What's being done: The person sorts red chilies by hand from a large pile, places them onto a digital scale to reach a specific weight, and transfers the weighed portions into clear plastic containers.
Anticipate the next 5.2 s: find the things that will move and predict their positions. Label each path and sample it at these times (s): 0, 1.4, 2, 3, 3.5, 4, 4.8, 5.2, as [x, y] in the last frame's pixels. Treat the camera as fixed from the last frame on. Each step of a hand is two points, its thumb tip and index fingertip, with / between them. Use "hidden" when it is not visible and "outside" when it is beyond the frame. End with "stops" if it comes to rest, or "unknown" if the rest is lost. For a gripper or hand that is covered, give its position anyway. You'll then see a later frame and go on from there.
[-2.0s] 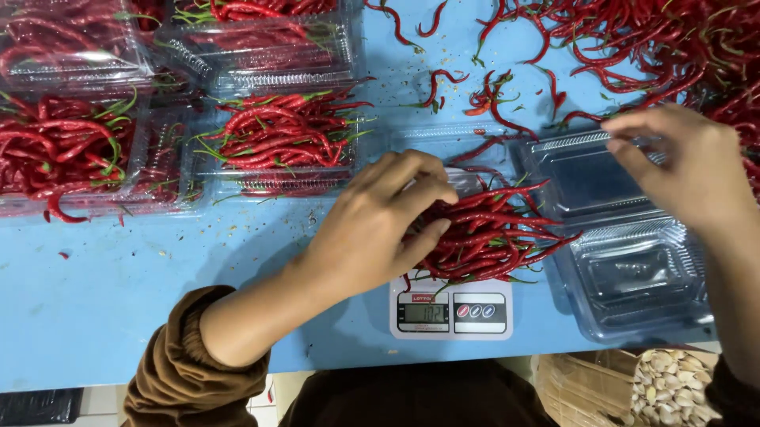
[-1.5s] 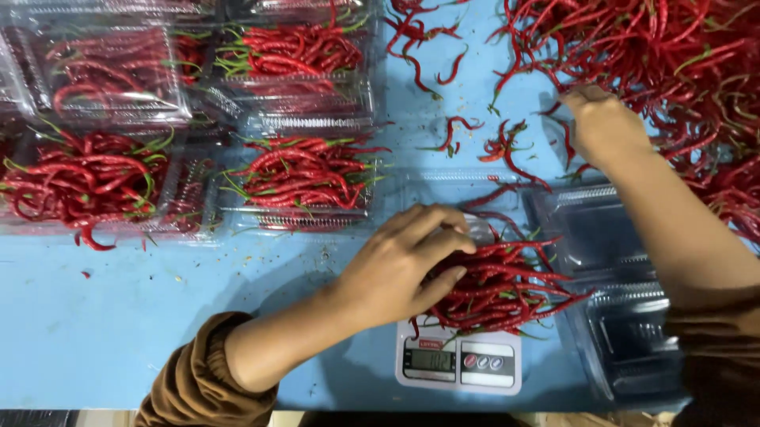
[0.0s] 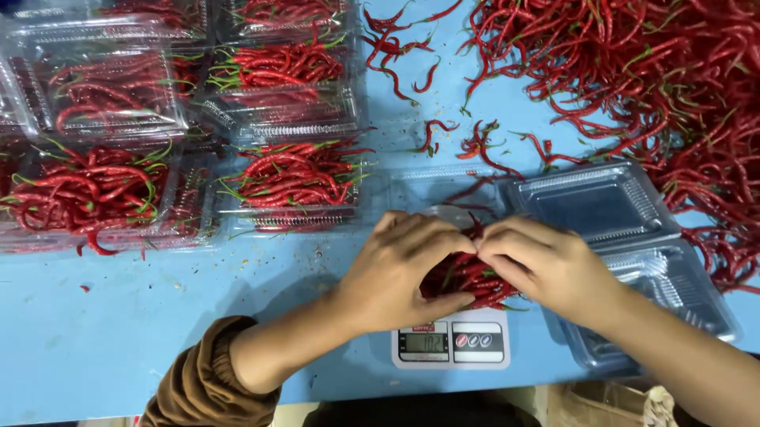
curved red chili: [429, 79] [429, 79] [429, 79] [436, 77] [456, 201] [479, 198] [482, 259] [476, 252]
left hand: [474, 293]/[474, 252] [411, 223]/[427, 215] [424, 224]/[431, 204] [426, 223]/[437, 204] [446, 248]/[453, 239] [434, 243]/[434, 235] [440, 246]/[454, 223] [436, 243]/[446, 241]
right hand: [487, 256]/[485, 260] [535, 179]/[527, 171] [455, 101]/[453, 75] [468, 102]/[462, 90] [511, 238]/[504, 215] [527, 226]/[523, 214] [523, 252]/[515, 244] [504, 252]/[497, 245]

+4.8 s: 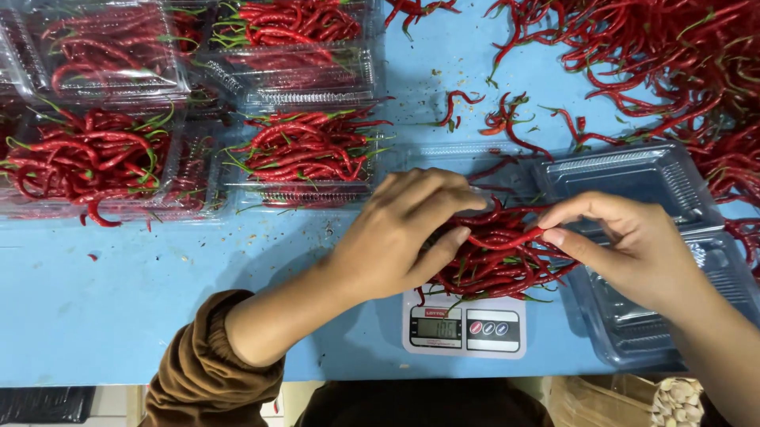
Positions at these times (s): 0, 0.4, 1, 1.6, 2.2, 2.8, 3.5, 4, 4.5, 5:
curved red chili: [505, 243] [500, 236] [502, 226] [518, 211] [502, 49] hidden hidden hidden hidden hidden
long hooked red chili: [506, 49] [506, 49] [506, 49] [506, 49] [510, 55] [512, 58] [574, 65] [560, 139] [511, 224] [475, 229]
left hand: [464, 229]/[481, 205] [459, 226]/[470, 223] [463, 233]/[474, 220] [466, 231]/[474, 199] [463, 224]/[473, 190] [461, 216]/[473, 185] [462, 222]/[475, 187] [453, 206]/[440, 131] [453, 219]/[466, 170] [442, 203]/[457, 179]
right hand: [551, 237]/[543, 228] [531, 237]/[524, 229] [544, 241]/[533, 228] [564, 212]/[557, 202] [539, 93]/[501, 47] [518, 70]/[502, 62] [631, 78]/[626, 60] [639, 145]/[632, 124] [532, 247]/[532, 209] [483, 245]/[482, 241]

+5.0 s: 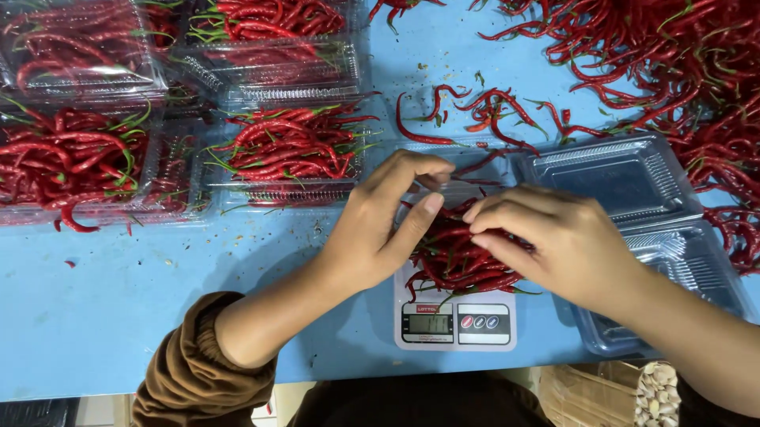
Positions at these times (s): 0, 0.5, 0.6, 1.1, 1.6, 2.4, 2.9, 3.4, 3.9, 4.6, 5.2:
curved red chili piece: [411, 133] [411, 133] [411, 133] [411, 133] [410, 127] [550, 87] hidden hidden hidden hidden hidden
small red chili fragment: hidden hidden hidden hidden hidden hidden [481, 116] [510, 150] [526, 224] hidden hidden
left hand: [435, 197]/[450, 172] [435, 197]/[446, 171] [434, 195]/[445, 169] [416, 187]/[427, 160] [405, 177]/[418, 144] [422, 185]/[432, 163] [417, 179]/[427, 159] [424, 186]/[434, 163] [428, 194]/[439, 168] [429, 197]/[436, 177] [407, 223]/[397, 209]
right hand: [476, 238]/[475, 233] [522, 211]/[517, 203] [521, 206]/[518, 198] [467, 138]/[457, 124] [457, 133]/[449, 134] [564, 93]/[557, 85] [482, 117]/[482, 113] [514, 152]/[511, 149] [548, 241]/[533, 227] [590, 259]/[597, 234] [521, 174]/[520, 156]

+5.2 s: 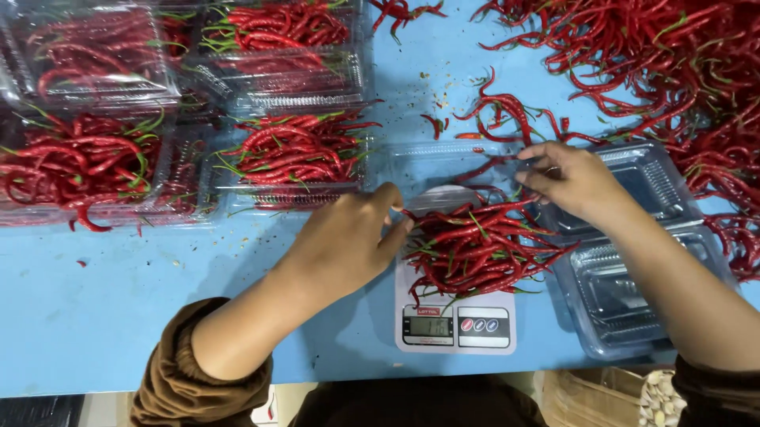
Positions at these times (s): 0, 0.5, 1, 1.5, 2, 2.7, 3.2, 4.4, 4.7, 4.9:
clear clamshell container of red chilies: [477, 249] [482, 246] [491, 245] [476, 258] [476, 251] [466, 253] [411, 203] [357, 52] [283, 101] [267, 117]
clear clamshell container of red chilies: [297, 152] [297, 152] [297, 152] [297, 152] [297, 152] [297, 152] [297, 152] [274, 146] [257, 178] [250, 192]
left hand: [407, 224]/[398, 211] [389, 212]/[383, 190] [429, 265]/[444, 226] [415, 268]/[396, 214] [406, 276]/[379, 206] [397, 280]/[379, 222] [356, 235]/[333, 168] [318, 179]/[314, 148] [321, 204]/[313, 161] [319, 210]/[319, 169]
right hand: [520, 179]/[520, 161] [552, 184]/[545, 151] [590, 238]/[568, 253] [554, 272]/[566, 230] [540, 283]/[583, 217] [537, 298]/[547, 197] [503, 214]/[486, 169] [458, 59]/[438, 60] [385, 82]/[373, 104] [361, 95]/[354, 109]

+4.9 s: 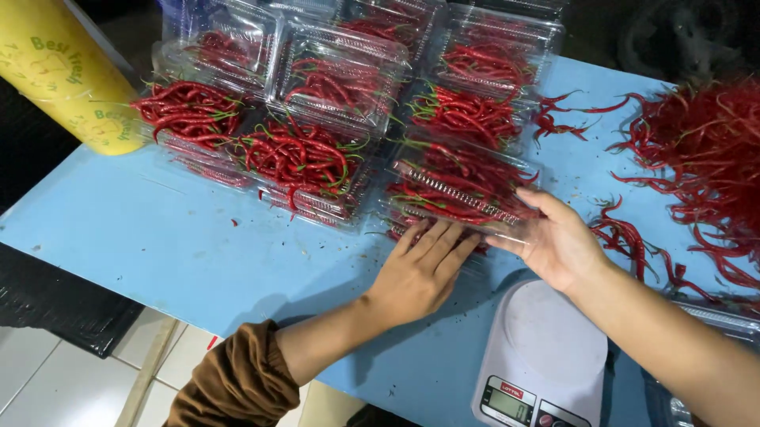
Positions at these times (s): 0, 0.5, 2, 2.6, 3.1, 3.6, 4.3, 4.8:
clear clamshell container of red chilies: [463, 184] [454, 187] [433, 178] stops
left hand: [458, 265]/[477, 235] [446, 264]/[476, 237] [429, 253]/[458, 227] [442, 255]/[476, 237] [497, 322]/[522, 314] outside outside outside
right hand: [524, 189]/[507, 195] [508, 192]/[501, 192] [531, 239]/[532, 189] [508, 256]/[523, 198] [612, 364]/[611, 301] outside outside outside

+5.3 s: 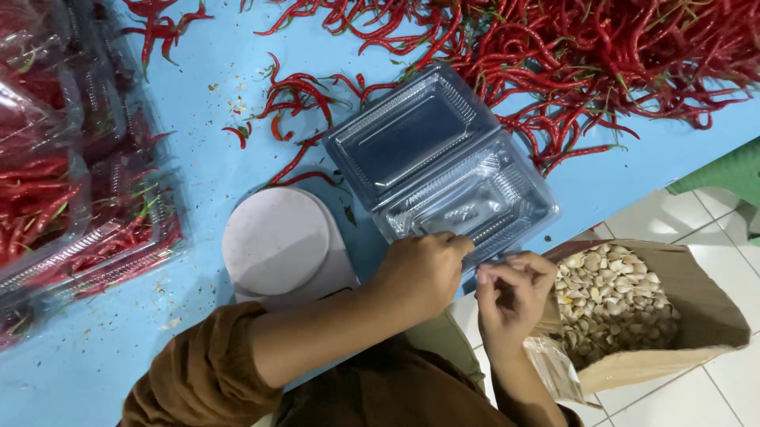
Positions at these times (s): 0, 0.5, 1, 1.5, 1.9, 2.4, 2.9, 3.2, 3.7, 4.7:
empty clear clamshell container: [439, 170] [438, 172] [382, 105] [225, 207] [241, 218] [251, 208] stops
left hand: [456, 266]/[462, 256] [455, 260]/[474, 242] [213, 228]/[246, 187] [211, 314]/[227, 294] [266, 331]/[260, 274] [260, 233]/[266, 205] [270, 235]/[272, 212] [269, 237]/[273, 215] stops
right hand: [478, 273]/[488, 268] [481, 275]/[473, 256] [472, 277]/[464, 259] [410, 258]/[399, 227] [360, 240]/[345, 212] [327, 77]/[309, 24] outside [311, 2]/outside [306, 11]/outside [368, 7]/outside

